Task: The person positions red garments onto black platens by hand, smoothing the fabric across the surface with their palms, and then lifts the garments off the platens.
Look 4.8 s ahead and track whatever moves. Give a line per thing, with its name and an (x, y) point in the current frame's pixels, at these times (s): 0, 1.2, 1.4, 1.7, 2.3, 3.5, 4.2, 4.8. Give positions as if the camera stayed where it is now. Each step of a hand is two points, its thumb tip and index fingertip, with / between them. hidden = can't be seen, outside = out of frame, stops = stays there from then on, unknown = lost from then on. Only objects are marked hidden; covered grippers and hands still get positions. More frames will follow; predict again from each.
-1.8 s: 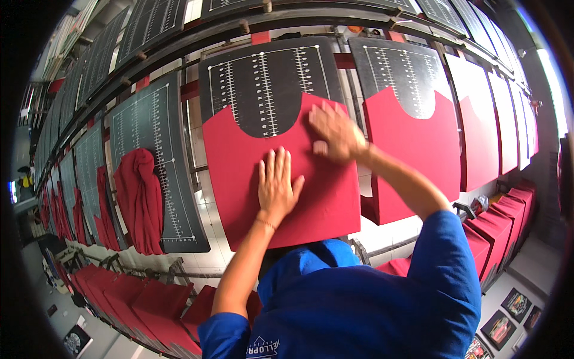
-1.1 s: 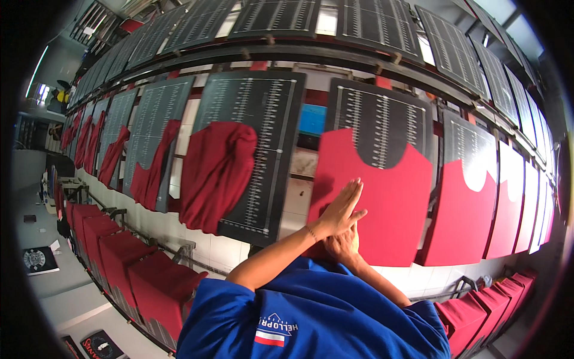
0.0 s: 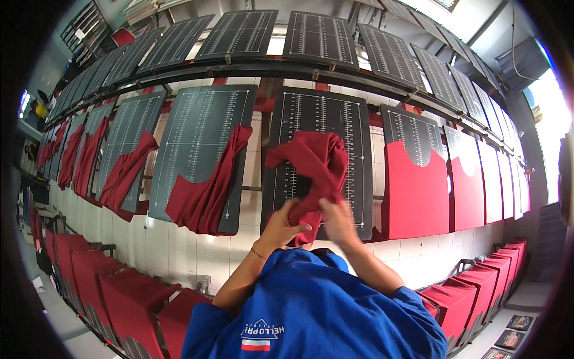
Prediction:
red garment panel: (316, 175) (315, 168) (319, 181) (316, 181) (314, 200) (320, 181) (320, 183) (317, 193)
left hand: (311, 225)/(306, 204) (255, 242)/(254, 234) (265, 243)/(258, 226) (243, 229)/(251, 230) (243, 253)/(244, 260) (284, 130)/(280, 130) (282, 129)/(277, 126) (247, 202)/(255, 208)
right hand: (321, 205)/(319, 203) (392, 206)/(384, 201) (382, 222)/(373, 220) (375, 236)/(373, 239) (368, 263)/(368, 264) (353, 140)/(354, 140) (354, 135)/(361, 133) (375, 200)/(379, 195)

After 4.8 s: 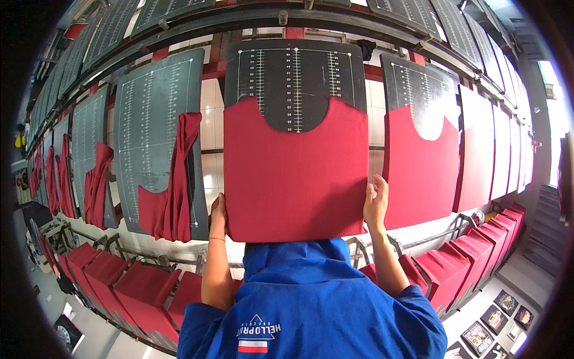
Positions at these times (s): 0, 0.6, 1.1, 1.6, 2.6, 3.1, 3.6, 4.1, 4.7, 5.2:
red garment panel: (173, 190) (173, 190) (173, 190) (173, 190) (173, 190) (173, 190) (180, 200) (162, 193) (149, 187) (120, 115)
left hand: (220, 192)/(231, 193) (221, 192)/(236, 194) (227, 195)/(240, 195) (253, 209)/(228, 195) (313, 209)/(310, 180) (161, 221)/(164, 217) (151, 216)/(149, 215) (72, 144)/(84, 135) (126, 224)/(133, 212) (48, 146)/(49, 141)
right hand: (370, 184)/(376, 176) (310, 171)/(319, 145) (263, 191)/(247, 162) (298, 240)/(277, 217) (328, 113)/(346, 93) (313, 224)/(336, 221) (211, 223)/(217, 222) (212, 201)/(239, 176) (202, 235)/(200, 225) (158, 65)/(154, 57)

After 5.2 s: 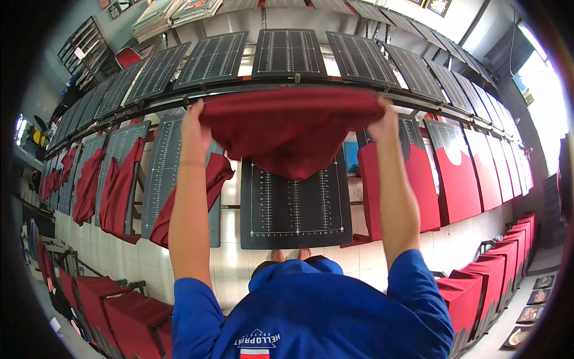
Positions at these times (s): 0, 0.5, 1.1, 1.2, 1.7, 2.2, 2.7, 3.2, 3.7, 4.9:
red garment panel: (291, 127) (295, 165) (290, 198) (292, 199) (298, 208) (295, 215) (297, 223) stops
left hand: (194, 109)/(195, 106) (179, 193)/(180, 197) (233, 262)/(233, 263) (229, 248)/(234, 247) (240, 262)/(245, 263) (240, 275)/(243, 278) (238, 265)/(238, 266) (260, 157)/(260, 151) (258, 149)/(252, 149) (233, 214)/(247, 220)
right hand: (377, 101)/(369, 96) (428, 174)/(428, 170) (355, 258)/(354, 260) (351, 239)/(346, 241) (358, 256)/(355, 256) (348, 257)/(347, 252) (353, 267)/(355, 269) (325, 159)/(326, 152) (328, 149)/(330, 149) (361, 192)/(362, 192)

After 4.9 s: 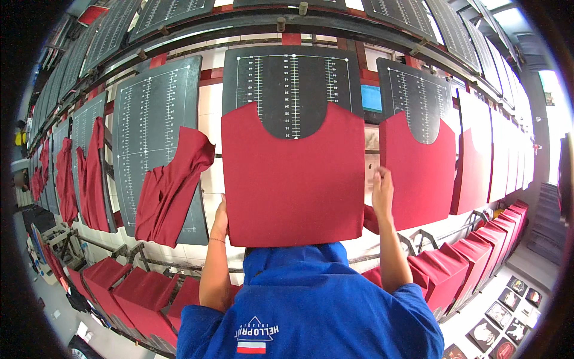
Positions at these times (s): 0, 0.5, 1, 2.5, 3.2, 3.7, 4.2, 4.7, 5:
red garment panel: (173, 188) (173, 188) (173, 188) (173, 188) (173, 188) (173, 188) (180, 197) (163, 176) (163, 176)
left hand: (219, 191)/(236, 192) (217, 190)/(228, 190) (217, 170)/(231, 168) (223, 249)/(220, 249) (320, 152)/(306, 125) (224, 193)/(224, 180) (144, 222)/(144, 221) (113, 184)/(130, 181) (140, 231)/(145, 231)
right hand: (377, 172)/(378, 168) (362, 204)/(350, 204) (363, 192)/(355, 190) (268, 256)/(249, 234) (317, 242)/(321, 218) (226, 224)/(232, 200) (200, 211)/(207, 215) (198, 184)/(206, 173) (191, 226)/(199, 225)

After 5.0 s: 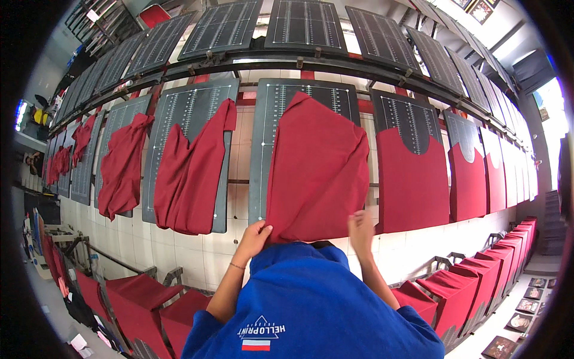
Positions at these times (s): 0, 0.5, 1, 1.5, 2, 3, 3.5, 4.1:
red garment panel: (316, 172) (329, 138) (445, 90) (444, 175) (355, 47) (306, 175) (307, 192) (307, 188)
left hand: (273, 228)/(275, 229) (317, 178)/(312, 170) (386, 103)/(341, 51) (388, 115)/(386, 79) (146, 32)/(145, 21) (240, 214)/(249, 213) (236, 247)/(240, 254) (261, 164)/(258, 152)
right hand: (348, 217)/(352, 217) (336, 85)/(330, 81) (498, 71)/(484, 63) (556, 159)/(550, 138) (500, 53)/(492, 49) (371, 209)/(359, 213) (366, 248)/(366, 245) (356, 164)/(358, 154)

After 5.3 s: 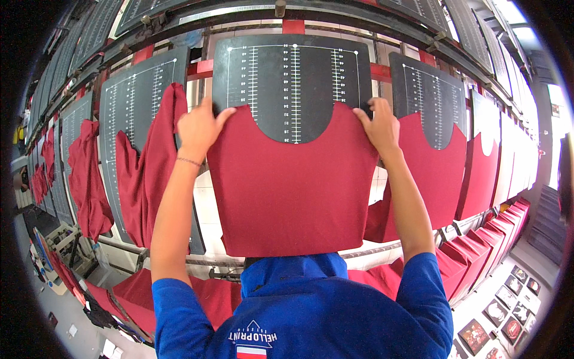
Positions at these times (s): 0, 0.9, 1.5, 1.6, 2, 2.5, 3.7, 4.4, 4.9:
red garment panel: (146, 180) (146, 180) (146, 180) (146, 180) (146, 180) (146, 180) (146, 180) (155, 193) (165, 189)
left hand: (228, 109)/(208, 111) (214, 210)/(228, 205) (212, 207)/(225, 200) (212, 206)/(225, 200) (212, 205)/(225, 199) (223, 249)/(218, 243) (313, 161)/(302, 131) (148, 237)/(142, 234) (100, 201)/(94, 196)
right hand: (362, 108)/(372, 105) (370, 208)/(359, 203) (371, 205)/(370, 198) (365, 206)/(371, 195) (308, 164)/(322, 136) (226, 136)/(220, 103) (275, 254)/(276, 228) (196, 227)/(206, 221) (204, 228)/(214, 229)

